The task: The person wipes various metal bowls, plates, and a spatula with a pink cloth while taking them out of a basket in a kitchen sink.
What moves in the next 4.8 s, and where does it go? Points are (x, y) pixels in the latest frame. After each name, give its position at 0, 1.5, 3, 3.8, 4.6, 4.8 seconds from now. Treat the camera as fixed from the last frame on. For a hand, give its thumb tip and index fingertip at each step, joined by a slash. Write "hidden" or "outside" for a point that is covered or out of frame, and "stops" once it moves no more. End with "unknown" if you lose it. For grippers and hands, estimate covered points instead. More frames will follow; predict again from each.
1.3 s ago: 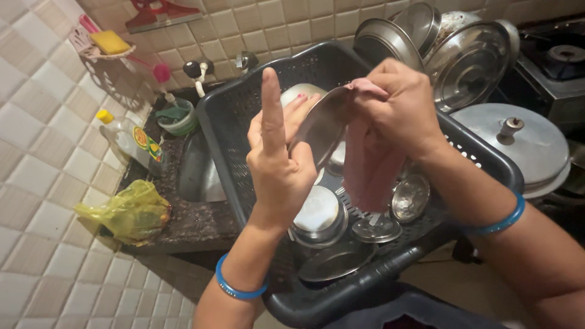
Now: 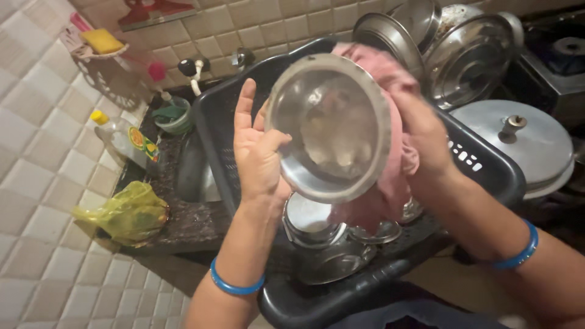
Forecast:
pink cloth: (393, 160) outside outside (451, 234) (450, 236) (436, 220)
shallow steel bowl: (329, 128) outside outside hidden (578, 108) (578, 108)
small steel cup-shaped bowl: (340, 154) (340, 154) (340, 154) (340, 154) (350, 148) (347, 134)
left hand: (289, 137)/(252, 80) outside outside (332, 206)/(329, 173) (345, 167)/(351, 127) (345, 147)/(339, 110)
right hand: (393, 96)/(358, 92) outside outside (415, 220)/(392, 203) (404, 213)/(391, 201) (413, 191)/(400, 178)

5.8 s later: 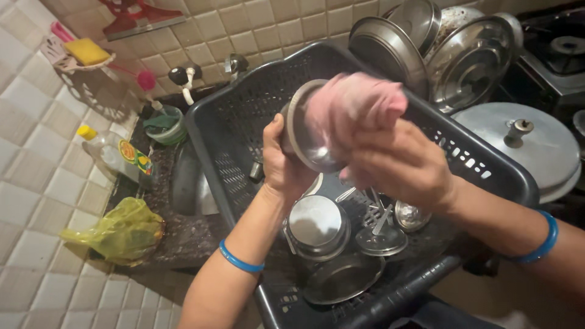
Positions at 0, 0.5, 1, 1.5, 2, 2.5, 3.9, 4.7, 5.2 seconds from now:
pink cloth: (356, 110) (343, 206) (423, 170) (334, 121) (376, 229) (375, 192) (416, 203) outside outside
small steel cup-shaped bowl: (315, 126) (341, 137) (363, 161) (344, 143) (324, 124) (349, 138) (432, 117) outside outside
left hand: (276, 115)/(313, 102) (343, 157)/(327, 97) (336, 133)/(337, 155) (301, 130)/(339, 114) (349, 153)/(347, 147) (367, 170)/(353, 164) (425, 140)/(413, 78) outside outside
right hand: (358, 162)/(354, 153) (338, 190)/(327, 158) (394, 150)/(378, 130) (326, 162)/(322, 128) (390, 97)/(348, 111) (392, 97)/(345, 115) (415, 153)/(380, 145) outside outside

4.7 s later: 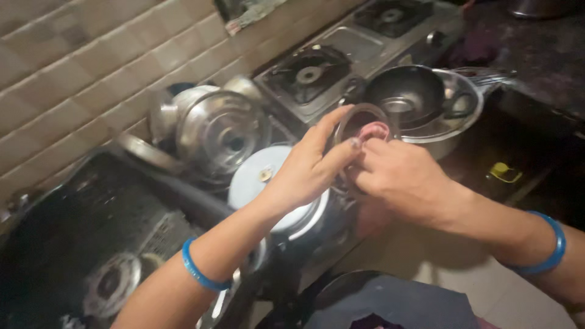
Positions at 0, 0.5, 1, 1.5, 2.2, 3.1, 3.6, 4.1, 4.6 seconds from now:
pink cloth: (373, 183) (467, 159) (445, 165) (450, 162) (261, 196) (249, 259) (237, 263) outside outside
small steel cup-shaped bowl: (364, 137) (406, 87) (396, 91) (388, 90) hidden hidden hidden hidden hidden
deep rimmed steel bowl: hidden hidden hidden hidden hidden outside (161, 302) (87, 301) (56, 327)
left hand: (356, 144)/(349, 105) (388, 65)/(384, 56) (374, 86)/(364, 83) (374, 94)/(356, 90) (243, 159)/(239, 143) outside/(186, 285) (161, 321)/(142, 257) outside/(88, 267) outside/(41, 263)
right hand: (360, 186)/(353, 172) (433, 133)/(440, 94) (405, 117)/(412, 102) (410, 114)/(414, 99) (231, 206)/(214, 182) outside/(178, 304) (177, 295)/(173, 284) outside outside

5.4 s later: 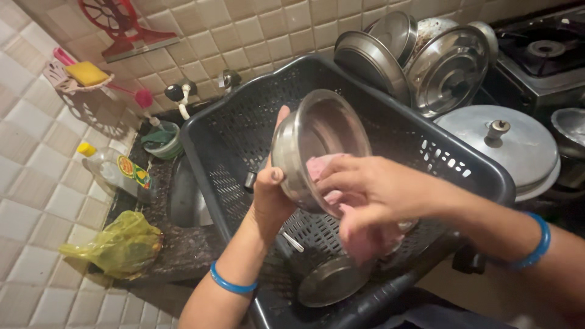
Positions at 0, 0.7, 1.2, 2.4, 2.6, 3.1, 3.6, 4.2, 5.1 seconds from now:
pink cloth: (358, 219) (403, 149) (335, 166) (383, 96) (377, 183) (377, 216) (442, 184) outside outside
deep rimmed steel bowl: (322, 154) (344, 170) (304, 172) (347, 141) (320, 131) (338, 144) (394, 123) outside outside
left hand: (278, 173)/(290, 104) (293, 144)/(312, 157) (266, 141)/(316, 147) (370, 196)/(358, 184) (357, 177)/(343, 167) (355, 203)/(353, 193) (358, 199)/(366, 192) (547, 157)/(581, 132) outside
right hand: (341, 234)/(318, 191) (387, 97)/(389, 79) (328, 152)/(320, 143) (362, 92)/(335, 106) (358, 115)/(332, 131) (368, 125)/(340, 135) (451, 95)/(411, 93) outside outside

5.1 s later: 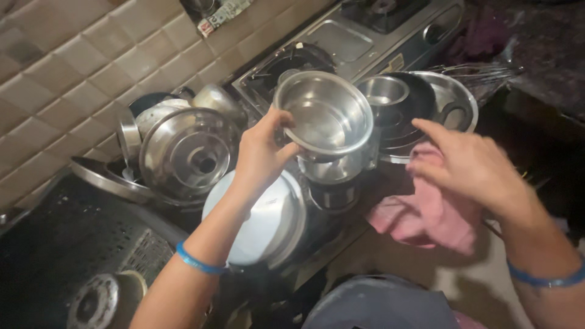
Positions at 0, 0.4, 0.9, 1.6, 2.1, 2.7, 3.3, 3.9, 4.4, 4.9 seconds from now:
pink cloth: (430, 210) (430, 164) (424, 154) (415, 160) (425, 161) (313, 201) (185, 307) (212, 299) (194, 311) (55, 326)
small steel cup-shaped bowl: (382, 95) (388, 92) (401, 95) (388, 82) (389, 90) (399, 87) stops
deep rimmed steel bowl: (323, 114) (339, 96) (332, 85) (373, 92) (382, 93) (387, 101) stops
metal spatula: hidden hidden hidden hidden hidden hidden (147, 267) (200, 242) (149, 229) (89, 326)
left hand: (299, 148)/(290, 122) (322, 129)/(315, 108) (316, 119)/(305, 100) (355, 117)/(346, 96) (367, 120)/(356, 84) (302, 154)/(306, 116) outside/(136, 296) (200, 237)/(197, 240) (148, 232)/(154, 230) outside
right hand: (412, 167)/(416, 120) (391, 131)/(393, 112) (407, 91)/(421, 89) (391, 104)/(405, 96) (398, 109)/(402, 97) (287, 161)/(271, 133) outside outside outside (38, 327)/outside

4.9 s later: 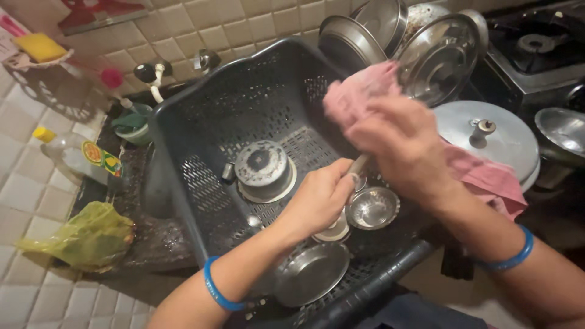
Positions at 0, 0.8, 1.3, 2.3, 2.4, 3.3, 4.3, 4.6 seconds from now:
pink cloth: (411, 137) (385, 151) (333, 207) (353, 212) (357, 216) outside outside outside
metal spatula: (361, 163) (379, 153) (328, 147) (198, 97) (207, 87) outside outside outside
left hand: (351, 178)/(358, 174) (357, 170)/(354, 152) (293, 126)/(303, 112) (170, 97)/(172, 85) (232, 97)/(239, 80) outside outside outside
right hand: (369, 135)/(364, 125) (441, 113)/(371, 108) (323, 154)/(312, 150) (349, 180)/(338, 178) (357, 184)/(343, 183) outside outside outside

